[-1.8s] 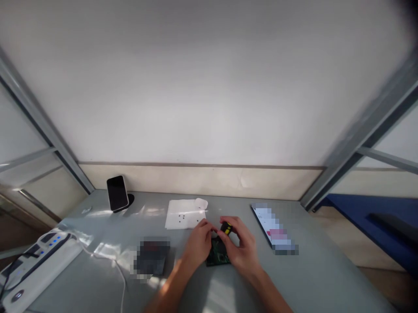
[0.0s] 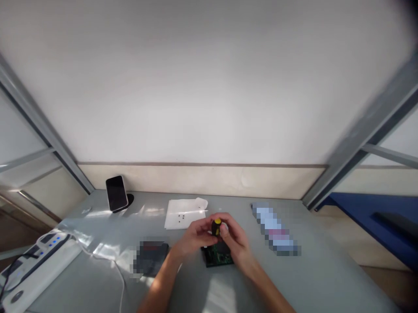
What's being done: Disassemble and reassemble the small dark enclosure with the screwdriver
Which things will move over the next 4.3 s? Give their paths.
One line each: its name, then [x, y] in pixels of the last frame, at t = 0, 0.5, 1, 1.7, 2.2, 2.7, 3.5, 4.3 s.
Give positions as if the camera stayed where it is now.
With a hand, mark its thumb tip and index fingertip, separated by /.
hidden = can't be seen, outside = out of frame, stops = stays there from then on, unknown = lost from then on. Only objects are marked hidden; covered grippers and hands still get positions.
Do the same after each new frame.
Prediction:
black and yellow screwdriver: [216, 228] [218, 228] [215, 227] [215, 227] [215, 230] [216, 229] [221, 224] [228, 220]
left hand: [219, 241]/[219, 228] [219, 241]/[218, 228] [217, 240]/[218, 231] [217, 241]/[219, 236] [218, 241]/[217, 237] [219, 243]/[217, 235] [208, 224]/[209, 224] [210, 233]/[215, 228]
right hand: [219, 225]/[212, 221] [216, 228]/[212, 223] [218, 226]/[211, 219] [217, 227]/[211, 219] [218, 226]/[209, 223] [213, 230]/[209, 223] [223, 221]/[218, 212] [235, 216]/[232, 208]

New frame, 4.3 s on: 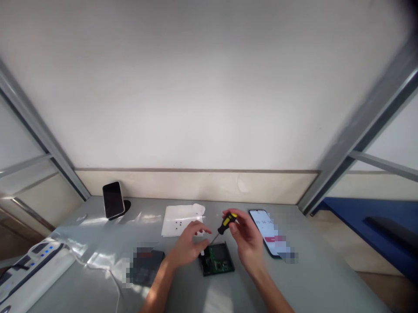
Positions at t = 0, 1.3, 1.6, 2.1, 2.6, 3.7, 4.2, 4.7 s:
black and yellow screwdriver: [224, 226] [242, 229] [224, 238] [222, 240] [237, 223] [234, 238] [230, 245] [230, 242]
green circuit board: [217, 262] [219, 264] [218, 264] [198, 269] [225, 231] [222, 241] [218, 238] [220, 237]
dark enclosure base: [217, 258] [217, 259] [218, 260] [217, 274] [217, 274] [199, 266] [204, 261] [201, 264]
left hand: [207, 239]/[212, 234] [213, 247]/[213, 233] [217, 276]/[220, 254] [192, 268]/[188, 257] [225, 231]/[222, 223] [191, 292]/[200, 289] [192, 272]/[199, 266] [189, 279]/[191, 244]
right hand: [231, 221]/[228, 213] [236, 213]/[234, 209] [215, 243]/[213, 239] [214, 249]/[209, 243] [230, 219]/[228, 216] [225, 233]/[223, 228] [227, 248]/[220, 231] [224, 243]/[222, 230]

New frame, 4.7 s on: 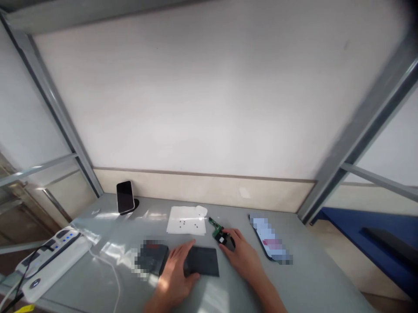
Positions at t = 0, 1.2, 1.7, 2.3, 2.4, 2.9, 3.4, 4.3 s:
black and yellow screwdriver: [231, 243] [230, 255] [230, 255] [229, 255] [229, 257] [233, 249] [226, 227] [224, 225]
green circuit board: [221, 236] [205, 256] [205, 257] [205, 255] [205, 256] [210, 259] stops
dark enclosure base: [202, 261] [200, 259] [200, 261] [199, 259] [199, 261] [200, 259] [206, 266] [208, 269]
left hand: [191, 274]/[194, 241] [191, 276]/[191, 239] [191, 275]/[191, 240] [193, 274]/[191, 243] [193, 273]/[191, 243] [193, 274]/[191, 243] [199, 281]/[195, 246] [195, 222]/[197, 222]
right hand: [224, 244]/[223, 232] [224, 273]/[215, 255] [224, 274]/[215, 254] [223, 272]/[212, 251] [224, 272]/[212, 251] [222, 253]/[219, 239] [235, 221]/[231, 225] [232, 220]/[230, 223]

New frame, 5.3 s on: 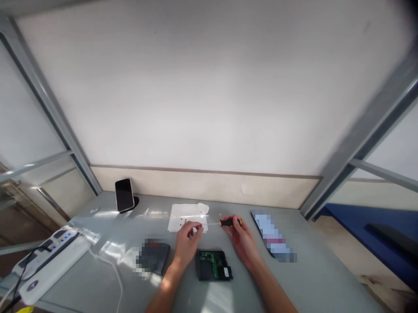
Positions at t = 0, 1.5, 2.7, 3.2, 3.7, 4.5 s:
black and yellow screwdriver: [227, 223] [238, 235] [230, 240] [228, 248] [226, 240] [228, 240]
left hand: [201, 227]/[203, 227] [228, 279]/[229, 243] [227, 282]/[230, 256] [225, 280]/[229, 258] [227, 283]/[228, 248] [192, 257]/[208, 250]
right hand: [234, 218]/[232, 219] [239, 228]/[240, 221] [223, 240]/[225, 235] [232, 241]/[225, 250] [224, 236]/[223, 236] [232, 229]/[222, 232]

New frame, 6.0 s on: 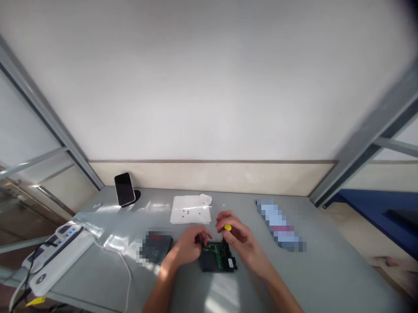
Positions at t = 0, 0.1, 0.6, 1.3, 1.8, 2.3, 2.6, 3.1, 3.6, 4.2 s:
black and yellow screwdriver: [227, 232] [225, 231] [227, 212] [221, 213] [224, 214] stops
left hand: [198, 248]/[212, 242] [198, 248]/[212, 242] [188, 231]/[198, 222] [188, 227]/[197, 219] [197, 219]/[199, 218] [197, 220]/[201, 220] [197, 221]/[200, 216] [199, 220]/[202, 220] stops
right hand: [224, 229]/[218, 232] [221, 230]/[217, 233] [238, 209]/[231, 208] [228, 212]/[225, 209] [238, 210]/[230, 210] stops

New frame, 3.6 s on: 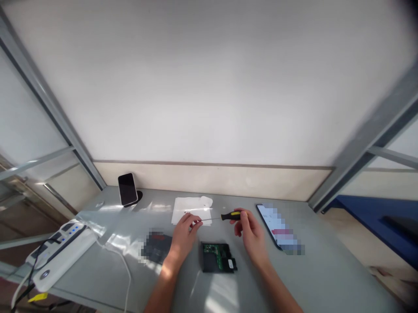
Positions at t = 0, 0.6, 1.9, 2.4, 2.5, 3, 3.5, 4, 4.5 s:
black and yellow screwdriver: [228, 217] [227, 218] [219, 229] [211, 221] [211, 222] [204, 230] [215, 226] [211, 225] [207, 226]
left hand: [200, 221]/[202, 224] [200, 222]/[203, 225] [204, 227]/[210, 220] [204, 229]/[210, 231] [204, 229]/[209, 234] [203, 231]/[209, 232] [204, 230]/[211, 233] [205, 229]/[211, 234] [204, 230]/[211, 230]
right hand: [242, 211]/[234, 213] [240, 213]/[233, 213] [220, 222]/[216, 222] [203, 219]/[203, 216] [208, 217]/[201, 214] [203, 221]/[200, 229] [209, 216]/[211, 224] [206, 221]/[208, 221] [202, 222]/[202, 224]

